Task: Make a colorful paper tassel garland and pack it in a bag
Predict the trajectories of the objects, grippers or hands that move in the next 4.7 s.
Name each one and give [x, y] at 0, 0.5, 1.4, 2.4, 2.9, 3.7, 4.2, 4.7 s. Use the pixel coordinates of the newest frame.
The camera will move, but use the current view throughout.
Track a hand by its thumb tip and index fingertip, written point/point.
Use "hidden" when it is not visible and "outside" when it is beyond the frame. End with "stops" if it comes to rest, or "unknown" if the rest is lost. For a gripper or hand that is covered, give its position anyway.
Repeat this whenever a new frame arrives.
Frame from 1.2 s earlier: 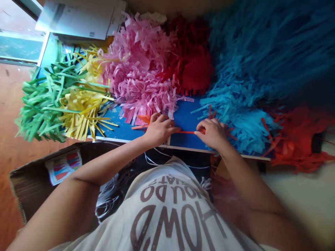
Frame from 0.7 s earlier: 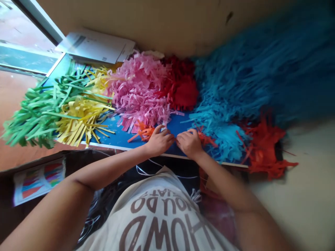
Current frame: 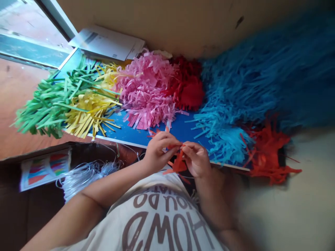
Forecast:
orange paper tassel: [178, 158] [175, 150] [169, 148] [167, 156] [169, 154] [172, 150] [175, 151] [182, 154]
left hand: [180, 146]/[181, 146] [183, 145]/[183, 146] [178, 142]/[177, 146] [182, 138]/[178, 142] [182, 144]/[181, 146] [180, 151]/[180, 147] [186, 153]/[185, 153] [191, 158]/[192, 158]
right hand: [182, 148]/[182, 150] [184, 143]/[184, 145] [210, 111]/[205, 109] [232, 109]/[232, 107] [185, 145]/[188, 142] [185, 148]/[187, 145] [190, 152]/[187, 153] [197, 158]/[193, 158]

